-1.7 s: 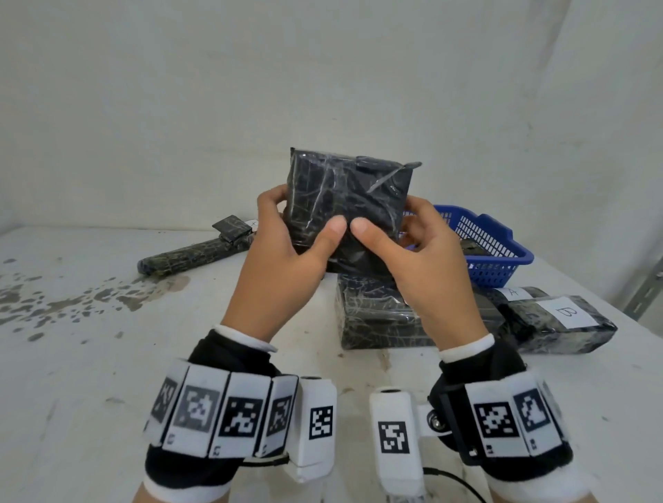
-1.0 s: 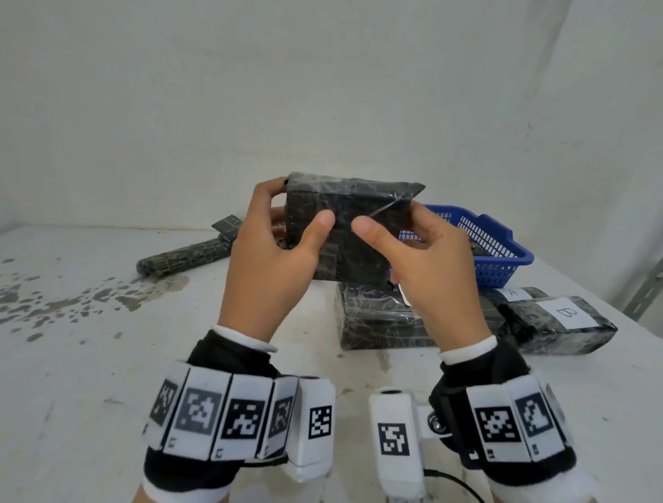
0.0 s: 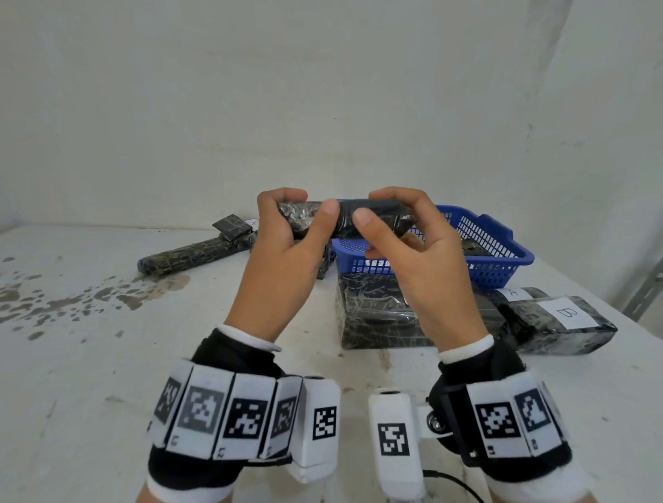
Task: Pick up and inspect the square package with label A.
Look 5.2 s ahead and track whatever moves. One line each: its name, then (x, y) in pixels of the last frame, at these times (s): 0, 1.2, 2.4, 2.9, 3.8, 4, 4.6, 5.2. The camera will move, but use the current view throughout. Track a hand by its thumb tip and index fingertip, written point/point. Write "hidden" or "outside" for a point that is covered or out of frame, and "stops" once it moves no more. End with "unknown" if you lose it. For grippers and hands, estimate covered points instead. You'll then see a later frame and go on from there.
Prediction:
flat square black package labeled A: (347, 219) (350, 195) (346, 244) (347, 255) (342, 231) (323, 206) (500, 280) (513, 389)
left hand: (329, 197)/(314, 193) (340, 223)/(297, 165) (325, 197)/(319, 208) (317, 177)/(318, 175) (310, 180)/(305, 190) (275, 173)/(277, 181) (385, 260)/(384, 265) (372, 299)/(356, 296)
right hand: (362, 214)/(368, 197) (351, 230)/(396, 165) (356, 218)/(385, 179) (374, 202)/(368, 202) (367, 211)/(378, 179) (350, 243)/(384, 178) (520, 266)/(501, 266) (520, 362)/(521, 374)

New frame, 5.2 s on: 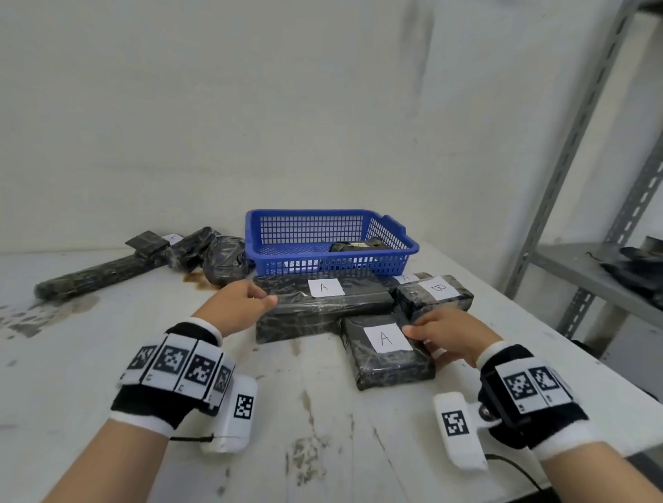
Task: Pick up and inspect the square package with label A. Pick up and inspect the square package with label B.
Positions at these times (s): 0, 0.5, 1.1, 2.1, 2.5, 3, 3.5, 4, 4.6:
small square black package labeled B: (226, 260) (226, 260) (230, 254) (211, 225) (243, 232) (239, 244) (237, 241) (235, 243) (233, 247)
left hand: (277, 294)/(266, 294) (258, 288)/(251, 291) (245, 282)/(222, 258) (172, 190)/(204, 216) (222, 236)/(214, 204) (221, 259)/(213, 218) (227, 253)/(205, 210) (219, 253)/(203, 212) (215, 254)/(202, 211)
right hand: (403, 331)/(406, 341) (377, 296)/(391, 311) (260, 259)/(257, 258) (244, 206)/(253, 173) (252, 243)/(268, 196) (261, 262)/(273, 204) (251, 258)/(273, 202) (251, 254)/(271, 205) (248, 260)/(266, 209)

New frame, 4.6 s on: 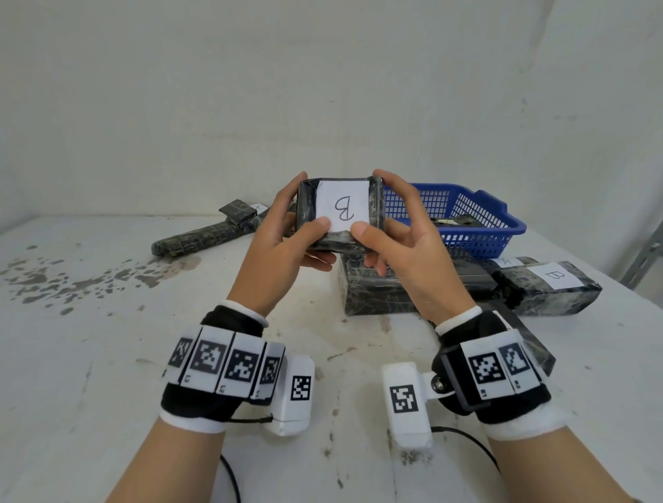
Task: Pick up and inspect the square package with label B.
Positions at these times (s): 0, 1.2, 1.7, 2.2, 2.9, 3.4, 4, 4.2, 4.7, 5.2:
small square black package labeled B: (340, 214) (343, 227) (339, 216) (342, 217) (341, 225) (348, 213) (347, 218) (345, 222) (344, 227) (345, 216)
left hand: (321, 220)/(308, 175) (329, 203)/(317, 188) (330, 208)/(314, 171) (332, 205)/(332, 202) (337, 203)/(320, 189) (331, 220)/(313, 186) (335, 218)/(317, 182) (332, 214)/(320, 185) (336, 208)/(324, 194) (340, 212)/(327, 183)
right hand: (356, 227)/(376, 174) (360, 215)/(377, 183) (362, 213)/(360, 189) (355, 215)/(356, 201) (365, 214)/(353, 205) (358, 227)/(373, 185) (358, 223)/(371, 185) (362, 215)/(370, 186) (364, 210)/(368, 189) (366, 209)/(354, 199)

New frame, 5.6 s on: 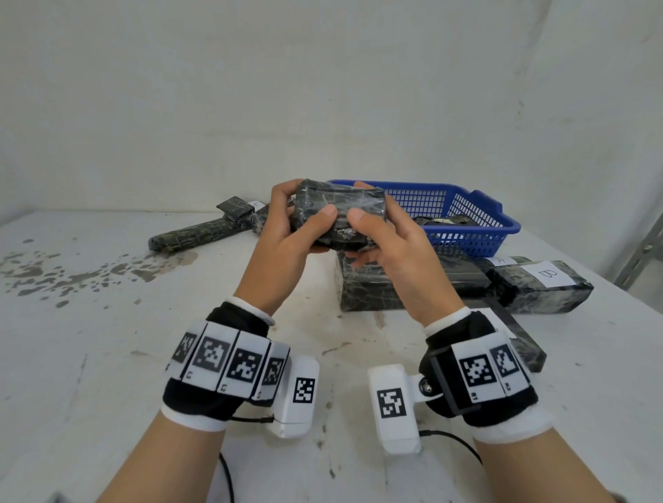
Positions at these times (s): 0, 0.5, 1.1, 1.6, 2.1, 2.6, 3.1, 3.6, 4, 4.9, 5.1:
small square black package labeled B: (339, 215) (335, 213) (345, 212) (342, 214) (340, 215) (341, 227) (344, 224) (343, 230) (342, 203) stops
left hand: (326, 209)/(317, 189) (323, 194)/(320, 183) (336, 198)/(315, 181) (325, 203)/(321, 179) (331, 211)/(319, 171) (331, 197)/(320, 190) (332, 198)/(324, 178) (337, 204)/(340, 195) (338, 209)/(320, 176) (328, 186)/(321, 173) (330, 192)/(326, 174)
right hand: (353, 213)/(349, 187) (352, 202)/(348, 182) (367, 200)/(372, 170) (359, 210)/(367, 179) (355, 214)/(370, 178) (356, 205)/(362, 188) (375, 200)/(356, 206) (349, 212)/(348, 207) (383, 187)/(363, 191) (353, 207)/(364, 185) (353, 210)/(363, 188)

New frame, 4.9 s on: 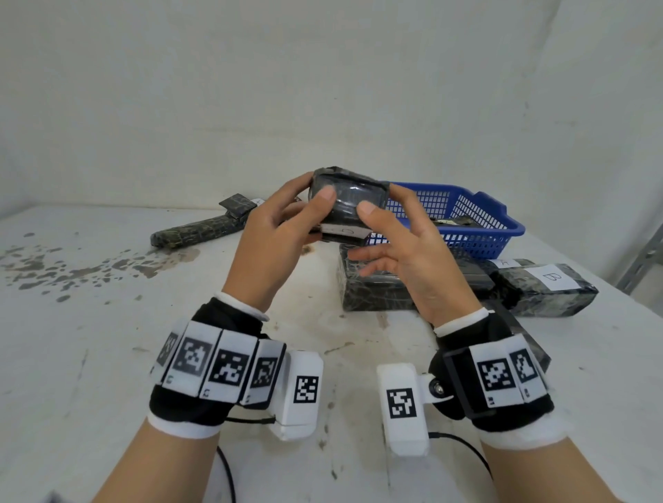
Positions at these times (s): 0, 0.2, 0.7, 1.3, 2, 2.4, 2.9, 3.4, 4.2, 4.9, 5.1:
small square black package labeled B: (348, 204) (351, 202) (346, 200) (343, 197) (325, 205) (327, 207) (327, 208) (341, 224) (341, 230) (340, 239) (336, 239)
left hand: (335, 184)/(328, 171) (337, 191)/(332, 172) (336, 191)/(332, 184) (332, 228)/(317, 168) (317, 205)/(295, 179) (316, 203)/(296, 177) (318, 198)/(296, 180) (336, 201)/(317, 192) (333, 206)/(332, 182) (337, 200)/(330, 199) (339, 198)/(328, 194)
right hand: (360, 206)/(370, 184) (359, 209)/(370, 187) (353, 212)/(378, 166) (361, 235)/(374, 169) (372, 212)/(361, 174) (363, 218)/(364, 183) (347, 226)/(361, 185) (360, 209)/(368, 189) (373, 201)/(358, 187) (366, 211)/(358, 190) (361, 217)/(352, 192)

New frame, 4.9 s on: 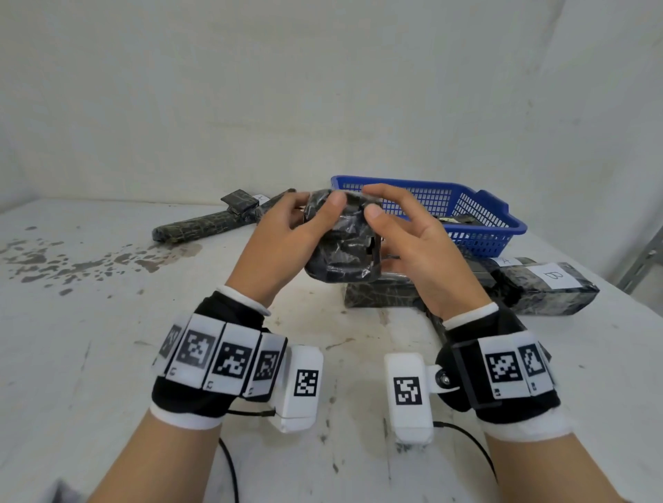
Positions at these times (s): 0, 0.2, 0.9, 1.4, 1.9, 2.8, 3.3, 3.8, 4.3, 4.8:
small square black package labeled B: (343, 235) (339, 234) (343, 222) (351, 225) (341, 224) (344, 223) (345, 242) (381, 216) (406, 196) (380, 222)
left hand: (341, 196)/(333, 195) (343, 194)/(331, 190) (335, 198)/(337, 189) (340, 196)/(347, 194) (330, 213)/(331, 196) (335, 196)/(333, 176) (344, 201)/(346, 181) (322, 187)/(322, 192) (337, 189)/(333, 181) (352, 205)/(349, 185)
right hand: (369, 207)/(361, 187) (365, 213)/(355, 188) (361, 209)/(357, 196) (357, 211)/(353, 205) (362, 213)/(350, 193) (356, 221)/(365, 184) (360, 221)/(376, 213) (402, 198)/(407, 187) (420, 188)/(416, 173) (394, 221)/(386, 213)

